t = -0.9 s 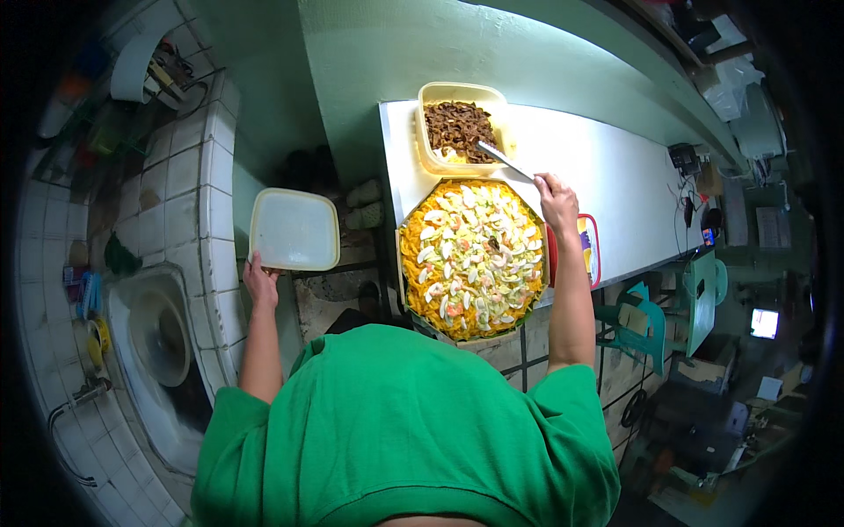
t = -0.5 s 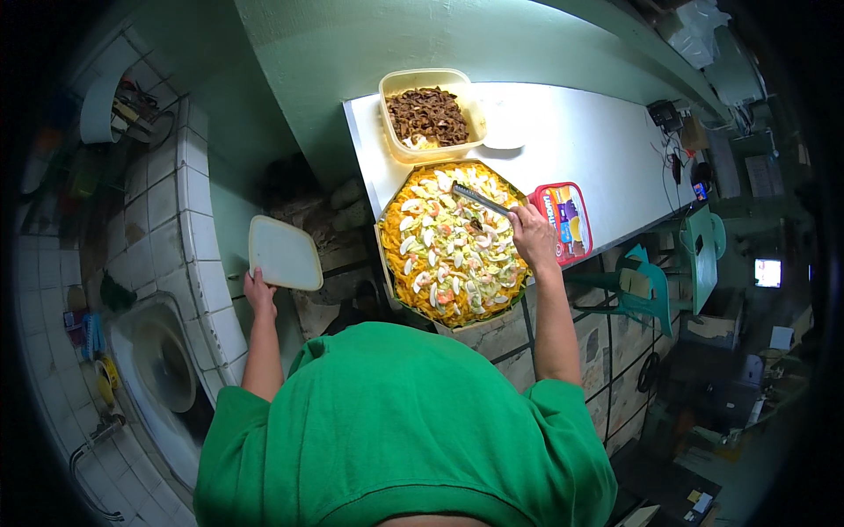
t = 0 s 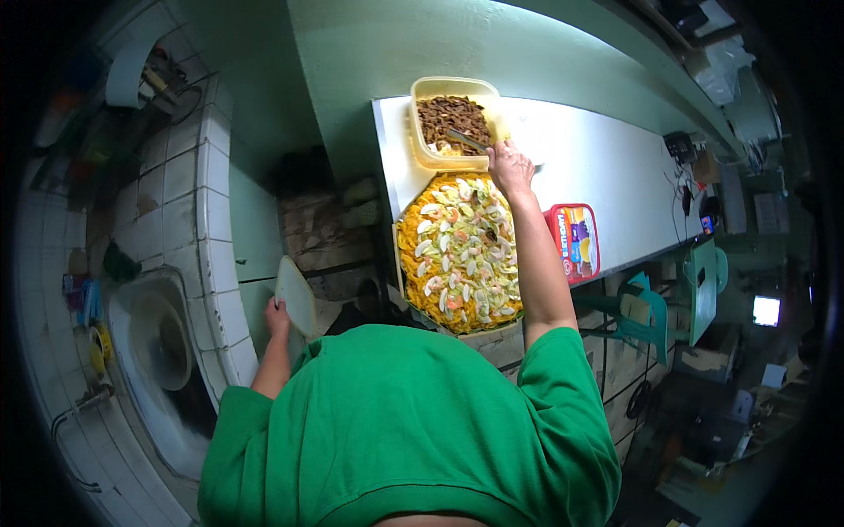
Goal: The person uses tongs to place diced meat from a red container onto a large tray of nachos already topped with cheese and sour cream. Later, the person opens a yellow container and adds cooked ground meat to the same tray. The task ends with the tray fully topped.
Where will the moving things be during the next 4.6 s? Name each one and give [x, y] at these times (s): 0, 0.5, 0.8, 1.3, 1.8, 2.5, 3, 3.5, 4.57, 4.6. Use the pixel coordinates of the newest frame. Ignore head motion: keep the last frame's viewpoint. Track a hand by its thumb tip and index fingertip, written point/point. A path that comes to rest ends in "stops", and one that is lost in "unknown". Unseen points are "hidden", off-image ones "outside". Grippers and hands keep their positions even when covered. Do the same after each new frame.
metal tongs: [470, 141] [499, 148] [482, 213] [501, 179] [455, 145] [539, 229] [540, 179] [477, 137] [463, 281] [465, 275]
translucent plastic container lid: [295, 295] [295, 302] [294, 296] [293, 293] [292, 299] [296, 290] [292, 294] [292, 300] [302, 258] [301, 253]
left hand: [280, 297]/[275, 294] [279, 304]/[274, 300] [276, 298]/[271, 293] [276, 295]/[272, 291] [273, 303]/[270, 301] [276, 291]/[273, 288] [273, 296]/[270, 292] [275, 305]/[271, 301] [278, 261]/[276, 259] [276, 260]/[275, 257]
right hand: [490, 149]/[496, 151] [523, 158]/[524, 161] [513, 229]/[511, 225] [528, 206]/[524, 200] [470, 151]/[477, 155] [566, 248]/[566, 241] [564, 199]/[563, 196] [494, 146]/[502, 150] [496, 294]/[496, 292] [498, 291]/[498, 290]

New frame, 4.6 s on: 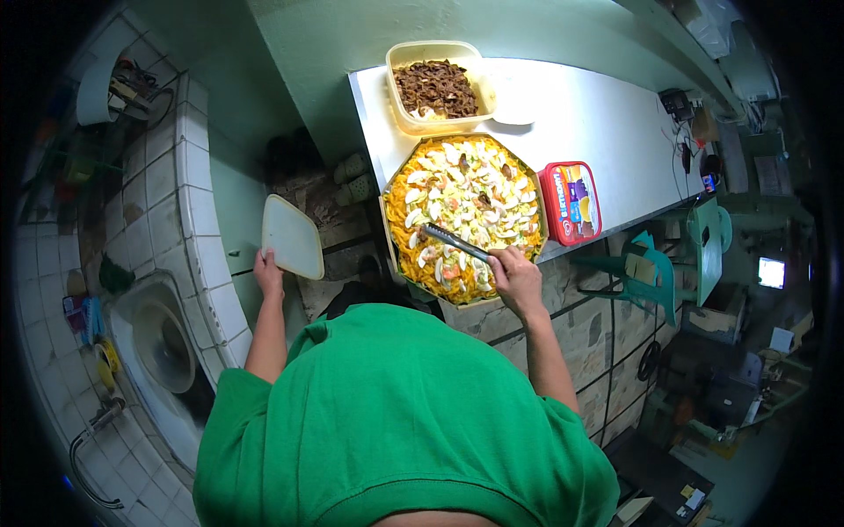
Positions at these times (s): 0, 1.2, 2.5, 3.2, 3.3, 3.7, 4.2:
metal tongs: [459, 242] [556, 187] [451, 92] [468, 104] [471, 105] [490, 108] [543, 131]
translucent plastic container lid: [293, 237] [286, 263] [285, 269] [289, 258] [288, 260] [291, 258] [282, 237]
left hand: [267, 247]/[267, 245] [257, 271]/[254, 276] [259, 283]/[259, 284] [263, 269]/[263, 269] [262, 272]/[261, 272] [264, 271]/[264, 271] [247, 272]/[249, 268]
right hand: [495, 258]/[495, 256] [586, 199]/[585, 198] [474, 96]/[480, 99] [489, 110]/[495, 115] [491, 109]/[496, 113] [515, 118]/[517, 120] [570, 161]/[564, 159]

